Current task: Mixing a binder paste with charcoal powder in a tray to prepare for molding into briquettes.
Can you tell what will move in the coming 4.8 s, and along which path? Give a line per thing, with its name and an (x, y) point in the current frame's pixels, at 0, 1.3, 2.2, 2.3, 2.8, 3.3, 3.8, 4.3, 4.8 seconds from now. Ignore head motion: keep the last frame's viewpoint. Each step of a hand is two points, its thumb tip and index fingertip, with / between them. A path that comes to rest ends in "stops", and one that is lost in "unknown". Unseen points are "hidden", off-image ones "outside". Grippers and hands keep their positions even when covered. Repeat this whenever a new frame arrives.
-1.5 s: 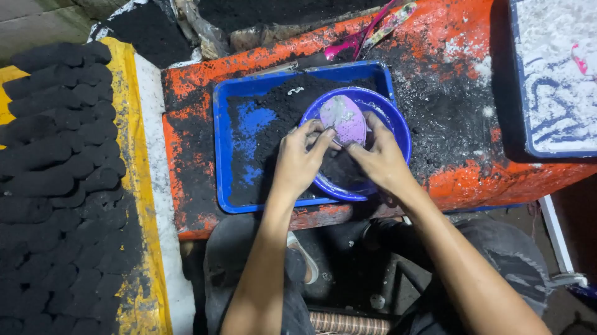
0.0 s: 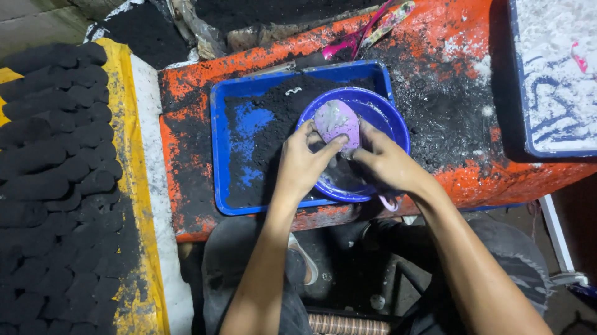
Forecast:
light purple plastic rice paddle: (349, 141) (343, 150) (344, 165) (341, 163) (355, 162) (366, 154) (336, 169) (343, 173) (324, 163)
left hand: (346, 140)/(335, 137) (320, 123)/(327, 137) (329, 119)/(329, 149) (328, 120)/(327, 144) (349, 124)/(345, 138) (354, 129)/(338, 116) (337, 131)/(329, 122) (340, 137)/(328, 135) (327, 130)/(334, 134)
right hand: (347, 149)/(336, 125) (339, 160)/(336, 134) (352, 144)/(344, 132) (350, 141)/(344, 131) (351, 123)/(342, 123) (364, 116)/(357, 111) (357, 149)/(352, 124) (349, 134)/(346, 135) (375, 121)/(367, 119)

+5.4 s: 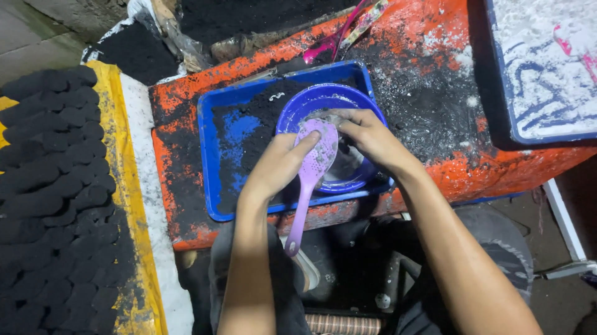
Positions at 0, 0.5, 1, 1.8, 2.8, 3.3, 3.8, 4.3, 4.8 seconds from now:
light purple plastic rice paddle: (310, 174) (281, 159) (275, 148) (295, 152) (283, 145) (283, 142) (289, 142) (292, 142) (294, 142)
left hand: (318, 132)/(325, 156) (291, 120)/(301, 134) (260, 114)/(272, 125) (280, 121)/(290, 132) (262, 118)/(269, 117) (262, 116)/(266, 112) (266, 118)/(270, 118) (271, 112)/(275, 110) (275, 112)/(282, 110)
right hand: (329, 123)/(316, 126) (343, 141)/(337, 126) (340, 169)/(345, 164) (322, 143)/(322, 120) (330, 163)/(307, 135) (326, 172)/(327, 169) (343, 166)/(343, 168) (327, 164)/(330, 125) (331, 173)/(331, 163)

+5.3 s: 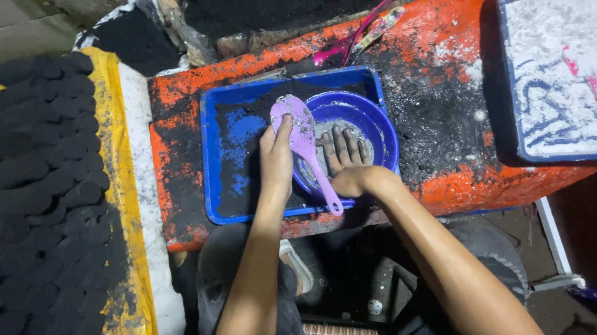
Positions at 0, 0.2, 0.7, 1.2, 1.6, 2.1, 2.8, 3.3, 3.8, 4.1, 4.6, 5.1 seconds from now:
light purple plastic rice paddle: (305, 148) (306, 147) (307, 148) (304, 150) (295, 148) (298, 147) (306, 141) (320, 140) (384, 133) (355, 134) (361, 174) (364, 132)
left hand: (291, 115)/(297, 114) (291, 114)/(298, 114) (290, 116)/(292, 113) (288, 118)/(294, 115) (280, 115)/(284, 112) (280, 116)/(281, 112) (290, 120)/(291, 113) (296, 121)/(300, 118) (309, 137)/(286, 124) (295, 139)/(284, 127) (293, 138)/(281, 126) (298, 139)/(287, 127)
right hand: (323, 178)/(325, 136) (318, 177)/(322, 135) (312, 177)/(324, 137) (327, 174)/(321, 144) (324, 126)/(314, 143) (321, 130)/(318, 138) (331, 163)/(334, 146) (330, 159)/(327, 131) (380, 148)/(383, 116) (354, 136)/(353, 111) (356, 193)/(358, 187) (367, 142)/(366, 117)

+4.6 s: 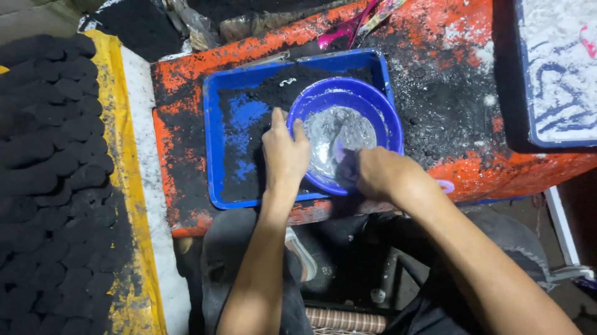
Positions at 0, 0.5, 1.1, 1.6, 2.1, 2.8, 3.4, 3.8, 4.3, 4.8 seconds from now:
light purple plastic rice paddle: (364, 160) (367, 117) (351, 148) (384, 122) (334, 132) (380, 117) (367, 161) (364, 147) (372, 134) (385, 162)
left hand: (295, 122)/(283, 110) (300, 123)/(289, 111) (291, 126)/(288, 124) (299, 124)/(293, 119) (291, 121)/(289, 126) (293, 113)/(293, 127) (295, 120)/(291, 127) (296, 120)/(292, 123) (296, 120)/(292, 126) (294, 120)/(289, 120)
right hand: (359, 178)/(361, 173) (370, 127)/(370, 101) (345, 148)/(347, 139) (381, 134)/(389, 119) (327, 143)/(333, 121) (375, 126)/(384, 109) (359, 165)/(364, 158) (363, 140)/(371, 148) (371, 135)/(366, 124) (374, 170)/(385, 183)

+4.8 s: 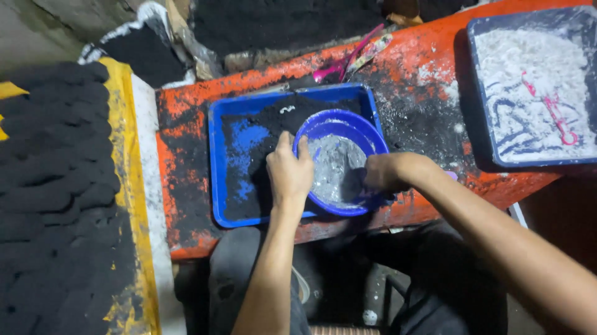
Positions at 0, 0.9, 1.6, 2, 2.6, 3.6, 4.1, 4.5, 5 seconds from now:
light purple plastic rice paddle: (378, 177) (371, 146) (374, 179) (351, 184) (360, 137) (370, 180) (354, 185) (360, 140) (374, 139)
left hand: (299, 138)/(294, 139) (304, 143)/(299, 141) (299, 142)/(296, 149) (298, 138)/(294, 143) (298, 140)/(293, 140) (295, 143)/(293, 151) (295, 143)/(293, 145) stops
right hand: (369, 183)/(378, 196) (370, 144)/(368, 133) (374, 179)/(385, 189) (349, 187)/(345, 195) (353, 134)/(334, 120) (371, 183)/(389, 187) (335, 188)/(341, 196) (357, 133)/(342, 130) (366, 145)/(355, 136)

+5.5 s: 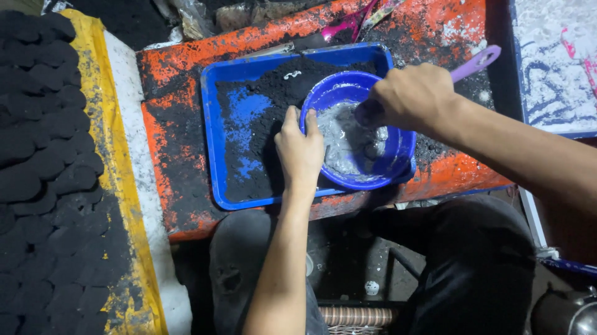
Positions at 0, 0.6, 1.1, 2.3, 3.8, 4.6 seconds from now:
light purple plastic rice paddle: (392, 102) (392, 110) (399, 127) (375, 148) (369, 102) (349, 120)
right hand: (361, 119)/(403, 109) (385, 107)/(372, 94) (385, 132)/(385, 131) (386, 169)/(368, 125) (358, 104)/(358, 103) (345, 135)/(347, 133)

